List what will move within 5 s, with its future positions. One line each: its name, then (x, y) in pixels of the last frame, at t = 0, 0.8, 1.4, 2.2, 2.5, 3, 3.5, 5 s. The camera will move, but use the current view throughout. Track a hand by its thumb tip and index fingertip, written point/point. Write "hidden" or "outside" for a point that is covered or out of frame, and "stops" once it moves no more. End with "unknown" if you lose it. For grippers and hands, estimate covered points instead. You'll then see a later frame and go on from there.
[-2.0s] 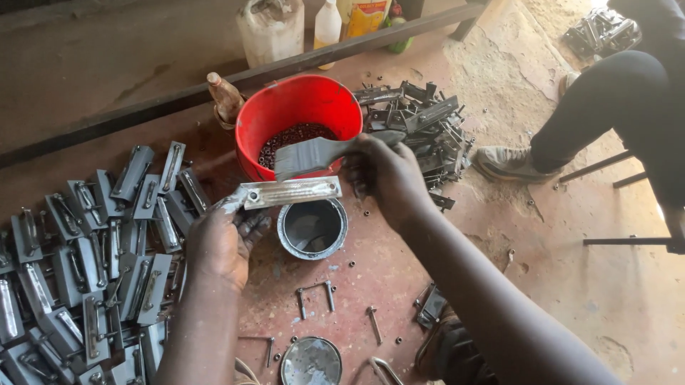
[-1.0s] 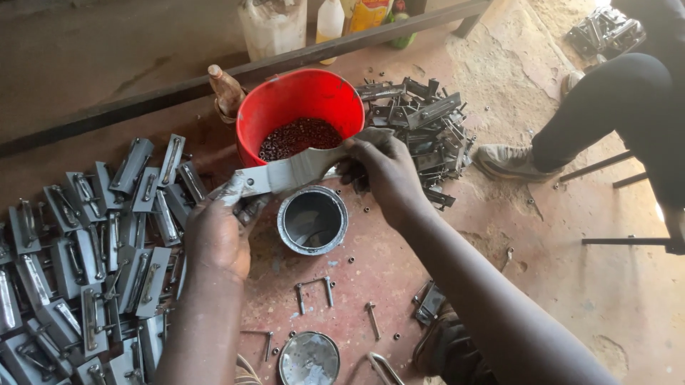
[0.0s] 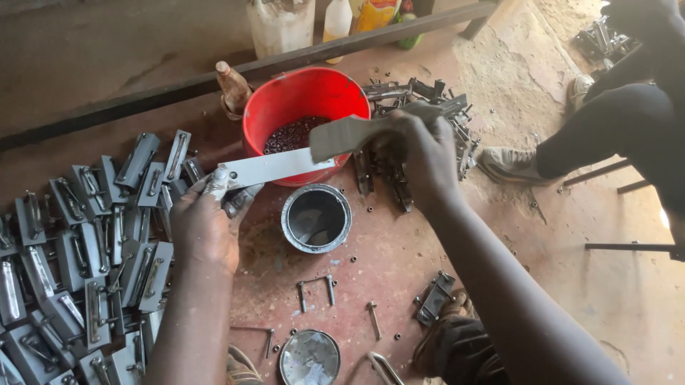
gray metal angle bracket: (276, 168) (273, 168) (277, 179) (330, 191) (286, 190) (369, 199) (327, 225) (293, 184)
gray paintbrush: (366, 130) (383, 133) (389, 147) (380, 163) (400, 161) (298, 218) (326, 198) (359, 166)
left hand: (219, 169)/(222, 173) (218, 172)/(222, 175) (235, 176)/(239, 172) (283, 196)/(294, 184) (238, 192)/(242, 179) (285, 216)/(288, 208) (303, 214)/(308, 203) (253, 191)/(259, 190)
right hand: (396, 113)/(392, 125) (403, 116)/(400, 126) (398, 131)/(399, 136) (399, 144)/(391, 152) (405, 144)/(404, 149) (306, 222)/(308, 206) (326, 207)/(331, 202) (343, 164)/(343, 154)

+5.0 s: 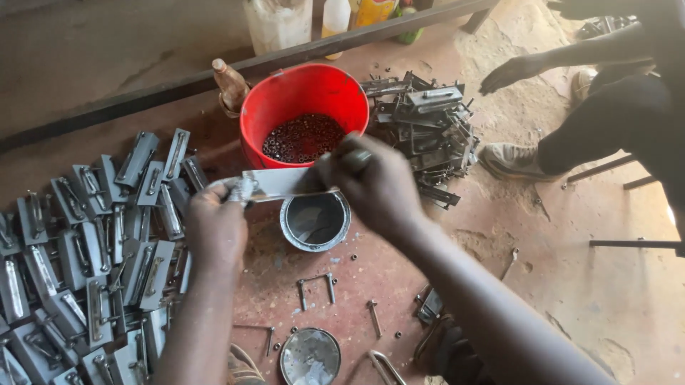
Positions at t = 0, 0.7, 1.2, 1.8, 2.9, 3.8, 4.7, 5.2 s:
gray metal angle bracket: (285, 184) (272, 178) (271, 182) (286, 185) (299, 178) (304, 203) (280, 187) (279, 187)
gray paintbrush: (349, 165) (364, 145) (374, 138) (364, 156) (332, 166) (331, 179) (379, 152) (379, 162)
left hand: (244, 193)/(250, 191) (223, 186)/(225, 186) (220, 189)/(224, 187) (255, 190)/(256, 188) (271, 193)/(275, 192) (266, 191)/(271, 188) (219, 184)/(225, 176) (224, 183)/(227, 176)
right hand: (333, 163)/(333, 153) (375, 130)/(374, 142) (376, 127)/(376, 143) (377, 128)/(376, 140) (333, 139)/(345, 164) (332, 159)/(337, 164) (397, 124)/(397, 137) (389, 136)/(387, 149)

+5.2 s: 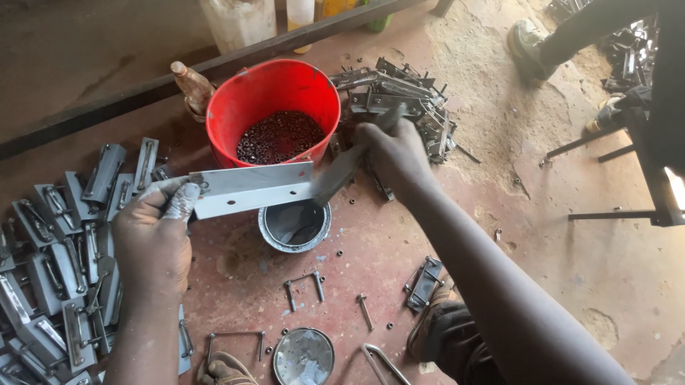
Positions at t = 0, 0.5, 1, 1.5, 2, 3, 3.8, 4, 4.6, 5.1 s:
gray metal angle bracket: (253, 189) (259, 183) (259, 190) (257, 183) (285, 222) (356, 212) (307, 202) (266, 205) (237, 192) (248, 189)
gray paintbrush: (353, 157) (326, 149) (319, 154) (370, 143) (292, 188) (279, 221) (274, 234) (287, 199) (307, 160) (342, 153)
left hand: (193, 189)/(196, 182) (207, 189)/(207, 191) (232, 190)/(232, 188) (204, 191)/(208, 189) (267, 215)/(270, 211) (269, 217)/(280, 214) (264, 217)/(273, 221) (244, 219)/(253, 217) (205, 214)/(205, 197) (195, 199)/(216, 197)
right hand: (361, 129)/(360, 143) (327, 138)/(330, 151) (335, 121)/(337, 139) (368, 122)/(371, 136) (288, 200)/(286, 187) (273, 220)/(285, 212) (269, 228)/(280, 223) (283, 209)/(284, 196) (307, 135)/(305, 158) (344, 139)/(345, 152)

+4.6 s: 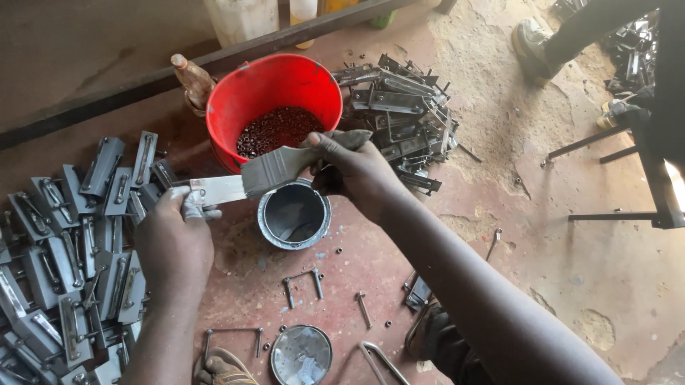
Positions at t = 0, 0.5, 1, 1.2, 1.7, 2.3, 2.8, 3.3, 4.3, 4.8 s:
gray metal angle bracket: (230, 189) (242, 186) (317, 222) (316, 215) (233, 192) (231, 188) (245, 189) (252, 200) (285, 214) (293, 214)
gray paintbrush: (302, 158) (338, 151) (321, 164) (325, 143) (345, 200) (338, 275) (340, 279) (387, 195) (375, 200) (365, 193)
U-shaped metal bolt handle: (302, 277) (302, 277) (302, 277) (302, 277) (302, 277) (289, 281) (285, 292) (325, 218) (329, 210) (329, 218)
left hand: (197, 212)/(198, 195) (187, 197)/(209, 195) (275, 218)/(285, 214) (270, 213)/(281, 206) (180, 192)/(195, 186) (188, 189)/(197, 177) (202, 185)/(211, 179) (210, 192)/(221, 183) (237, 203)/(250, 200) (245, 204)/(258, 198)
right hand: (302, 132)/(300, 156) (341, 137)/(342, 149) (316, 142)/(320, 152) (333, 117)/(337, 138) (335, 191)/(342, 201) (301, 284)/(302, 269) (300, 289)/(301, 286) (363, 217)/(361, 213) (335, 193)/(330, 202) (332, 208)/(332, 216)

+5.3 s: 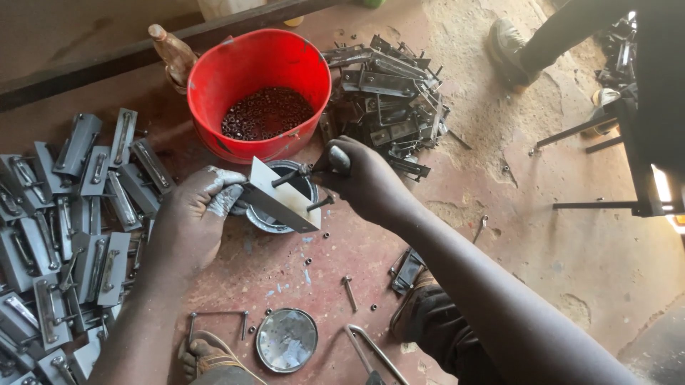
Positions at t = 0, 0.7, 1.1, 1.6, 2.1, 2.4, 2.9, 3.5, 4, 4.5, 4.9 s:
gray metal angle bracket: (280, 198) (302, 215) (333, 252) (323, 254) (309, 203) (320, 159) (262, 178) (225, 211) (228, 217) (232, 220) (227, 212)
gray paintbrush: (339, 160) (346, 157) (333, 204) (325, 220) (322, 192) (364, 198) (318, 231) (320, 178) (305, 187) (296, 195) (298, 193)
U-shaped metal bolt handle: (316, 184) (314, 218) (327, 243) (327, 248) (332, 203) (335, 180) (281, 205) hidden hidden hidden hidden
left hand: (234, 184)/(247, 181) (267, 203)/(277, 203) (297, 249)/(325, 255) (302, 259)/(326, 257) (299, 223)/(293, 191) (304, 208)/(309, 221) (269, 178)/(289, 200) (233, 230)/(195, 236) (239, 234)/(196, 233) (241, 235)/(199, 233) (233, 234)/(194, 233)
right hand: (318, 175)/(322, 167) (324, 181)/(324, 174) (331, 221)/(312, 213) (331, 239)/(308, 226) (334, 198)/(340, 197) (334, 166)/(336, 163) (268, 198)/(271, 190) (322, 145)/(327, 161) (296, 186)/(304, 185) (293, 194)/(298, 190) (301, 183)/(305, 182)

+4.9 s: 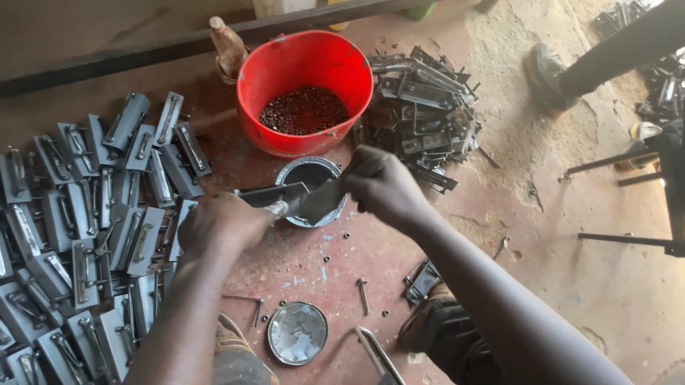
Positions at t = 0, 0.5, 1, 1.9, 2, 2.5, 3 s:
gray metal angle bracket: (268, 199) (217, 135) (223, 130) (222, 131) (220, 130) (215, 161) (270, 228)
gray paintbrush: (338, 189) (362, 137) (355, 145) (352, 156) (365, 163) (371, 201) (324, 287)
U-shaped metal bolt handle: hidden (212, 127) (213, 124) (220, 126) (218, 124) (219, 143) hidden
left hand: (273, 220)/(233, 215) (266, 160)/(197, 114) (268, 169)/(197, 88) (261, 177)/(200, 102) (260, 177)/(199, 103) (243, 183)/(182, 174) (282, 224)/(236, 235)
right hand: (343, 180)/(346, 179) (383, 124)/(382, 139) (373, 136)/(371, 145) (367, 135)/(370, 141) (369, 141)/(374, 148) (351, 187)/(360, 200) (291, 304)/(294, 298)

